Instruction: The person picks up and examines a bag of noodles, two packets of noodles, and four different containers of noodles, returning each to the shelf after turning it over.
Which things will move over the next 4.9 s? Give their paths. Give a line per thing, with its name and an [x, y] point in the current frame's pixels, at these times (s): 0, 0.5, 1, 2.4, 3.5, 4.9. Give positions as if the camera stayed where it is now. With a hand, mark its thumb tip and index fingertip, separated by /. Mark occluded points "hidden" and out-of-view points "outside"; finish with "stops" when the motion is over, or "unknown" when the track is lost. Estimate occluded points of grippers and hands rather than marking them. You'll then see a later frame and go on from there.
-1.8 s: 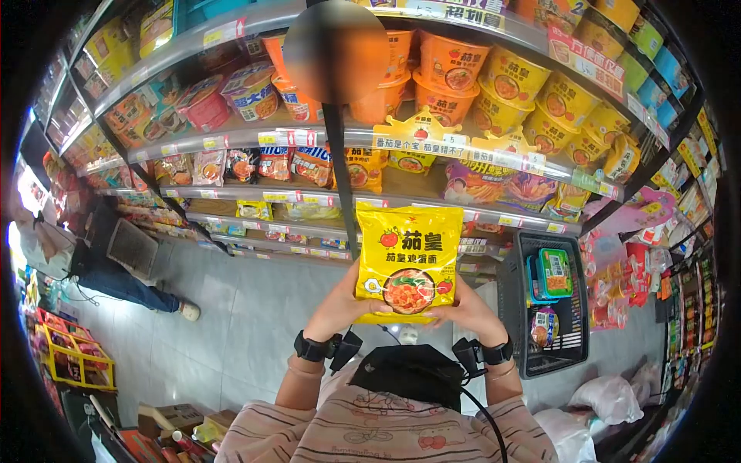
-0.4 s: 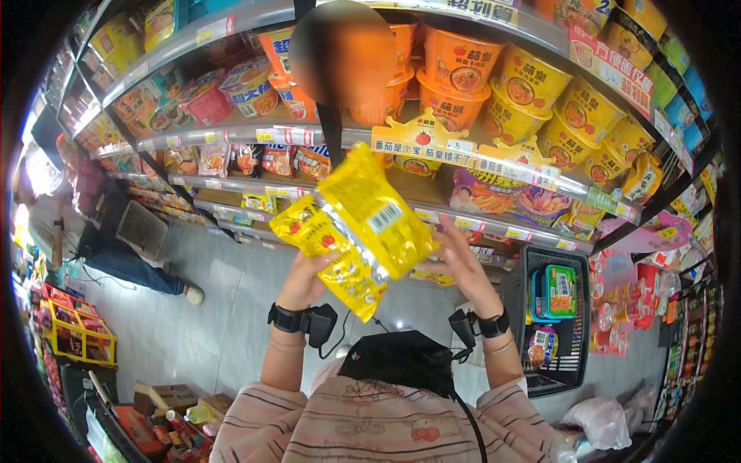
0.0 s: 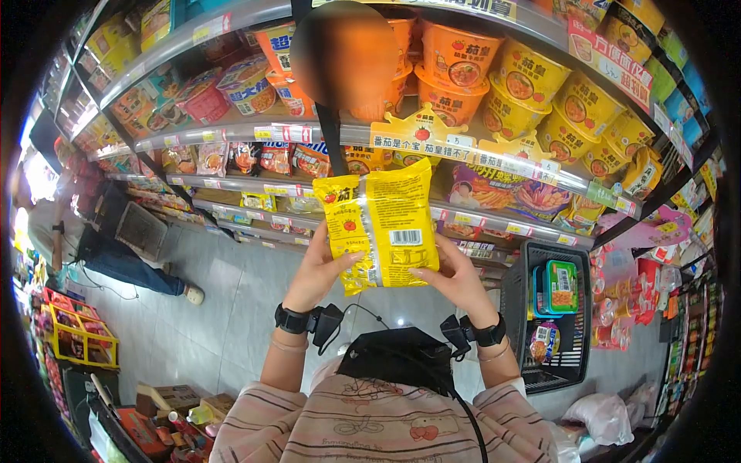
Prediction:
yellow bag of tomato egg noodles: [377, 227] [378, 218] [398, 253] [396, 249] [325, 303] [400, 198]
left hand: [358, 256]/[344, 214] [356, 254]/[344, 222] [344, 249]/[351, 218] [355, 250]/[358, 224] [289, 292]/[307, 279] [383, 215]/[392, 209]
right hand: [416, 273]/[422, 232] [401, 276]/[416, 228] [444, 278]/[452, 191] [436, 252]/[431, 237] [354, 308]/[358, 307] [410, 214]/[416, 197]

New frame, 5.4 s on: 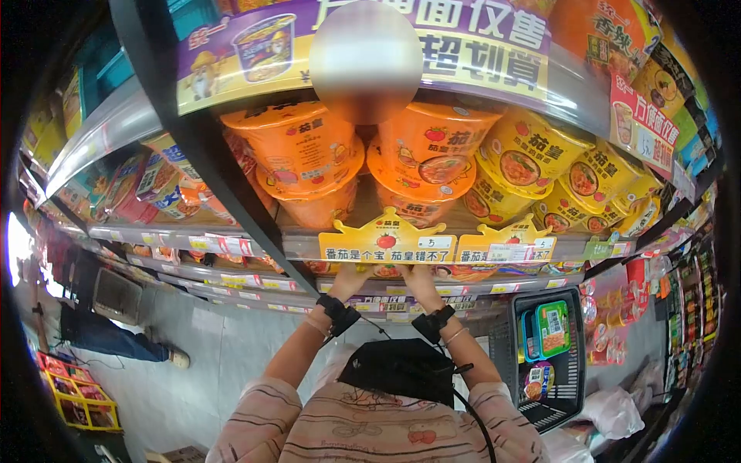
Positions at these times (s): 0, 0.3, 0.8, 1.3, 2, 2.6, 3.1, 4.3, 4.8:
green-lidded blue noodle box: [551, 328] [551, 328] [551, 328] [551, 328] [553, 328] [580, 335] [484, 404] [152, 328] [187, 325]
left hand: [380, 269]/[371, 257] [362, 265]/[359, 257] [329, 311]/[334, 304] [416, 357]/[421, 354] [545, 317]/[531, 306] [573, 340]/[561, 325] [446, 447]/[432, 407] [154, 399]/[140, 342] [161, 355]/[146, 308]
right hand: [398, 264]/[402, 255] [392, 263]/[400, 260] [444, 347]/[442, 352] [553, 402]/[546, 400] [555, 354]/[550, 350] [587, 359]/[589, 350] [509, 429]/[528, 387] [188, 390]/[186, 334] [221, 399]/[229, 372]

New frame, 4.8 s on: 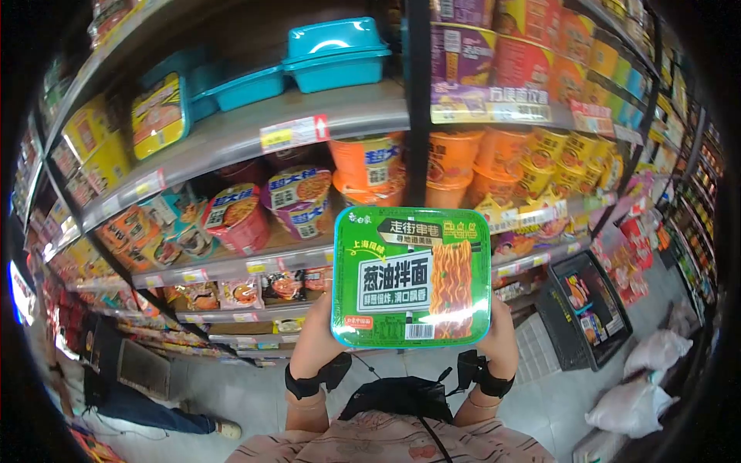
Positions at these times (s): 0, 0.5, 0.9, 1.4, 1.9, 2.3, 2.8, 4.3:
green-lidded blue noodle box: [411, 278] [398, 279] [372, 296] [347, 305] [360, 299] [367, 297] [382, 294] [352, 300]
left hand: [369, 331]/[351, 285] [353, 324]/[339, 288] [335, 346]/[312, 311] [323, 362]/[290, 317] [324, 346]/[309, 323] [335, 344]/[302, 299] [343, 341]/[317, 293] [333, 371]/[282, 289]
right hand: [455, 327]/[467, 287] [446, 327]/[456, 291] [423, 340]/[435, 295] [393, 369]/[399, 301] [409, 336]/[418, 295] [433, 368]/[440, 292] [432, 337]/[447, 283] [397, 358]/[422, 275]

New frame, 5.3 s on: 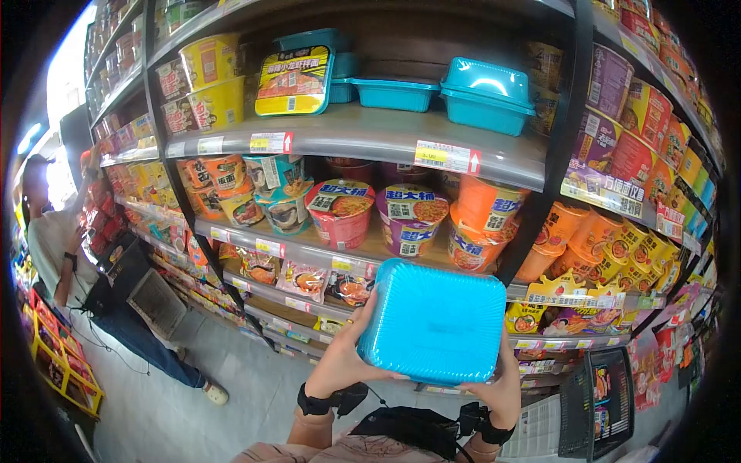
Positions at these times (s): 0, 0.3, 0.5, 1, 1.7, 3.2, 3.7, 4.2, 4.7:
green-lidded blue noodle box: [433, 323] [425, 317] [435, 316] [448, 313] [489, 69] [495, 98] stops
left hand: [403, 378]/[372, 290] [393, 373]/[364, 286] [390, 357]/[378, 292] [370, 287]/[388, 272] [450, 91]/[443, 71] [421, 196]/[417, 172] [454, 389]/[457, 388] [602, 365]/[602, 363] [604, 369]/[598, 362]
right hand: [452, 393]/[498, 319] [455, 388]/[497, 314] [462, 376]/[506, 310] [485, 335]/[495, 331] [538, 106]/[564, 79] [596, 379]/[597, 365] [599, 458]/[603, 449] [633, 408]/[636, 401] [591, 404]/[589, 408]

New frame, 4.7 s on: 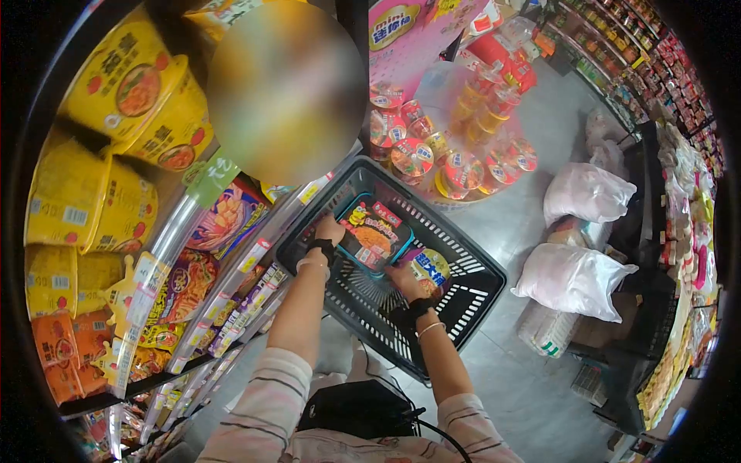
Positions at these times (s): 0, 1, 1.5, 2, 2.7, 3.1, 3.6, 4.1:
black-lidded blue noodle box: [374, 233] [264, 316] outside outside outside outside outside [113, 462]
left hand: [346, 226]/[333, 214] [235, 370]/[195, 321] outside outside unknown
right hand: [383, 267]/[393, 262] [327, 353]/[336, 317] outside outside outside outside/[115, 461] outside/[113, 461] outside/[107, 456]

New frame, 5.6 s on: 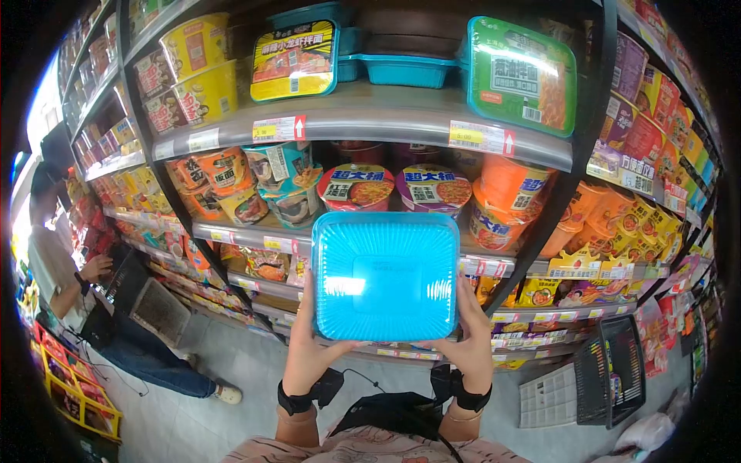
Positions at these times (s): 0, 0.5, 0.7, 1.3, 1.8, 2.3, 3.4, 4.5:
black-lidded blue noodle box: [386, 277] [399, 302] [400, 308] [385, 305] [388, 303] [381, 272] [398, 46] [401, 55]
left hand: [362, 344]/[311, 276] [375, 366]/[333, 300] [375, 371]/[335, 306] [346, 357]/[311, 297] [327, 322]/[297, 274] [311, 319]/[301, 263] [349, 69]/[319, 46] [330, 71]/[318, 58]
right hand: [420, 339]/[455, 278] [433, 365]/[471, 299] [434, 372]/[470, 306] [424, 382]/[475, 293] [420, 335]/[474, 296] [436, 357]/[454, 301] [447, 75]/[491, 40] [487, 157]/[473, 125]

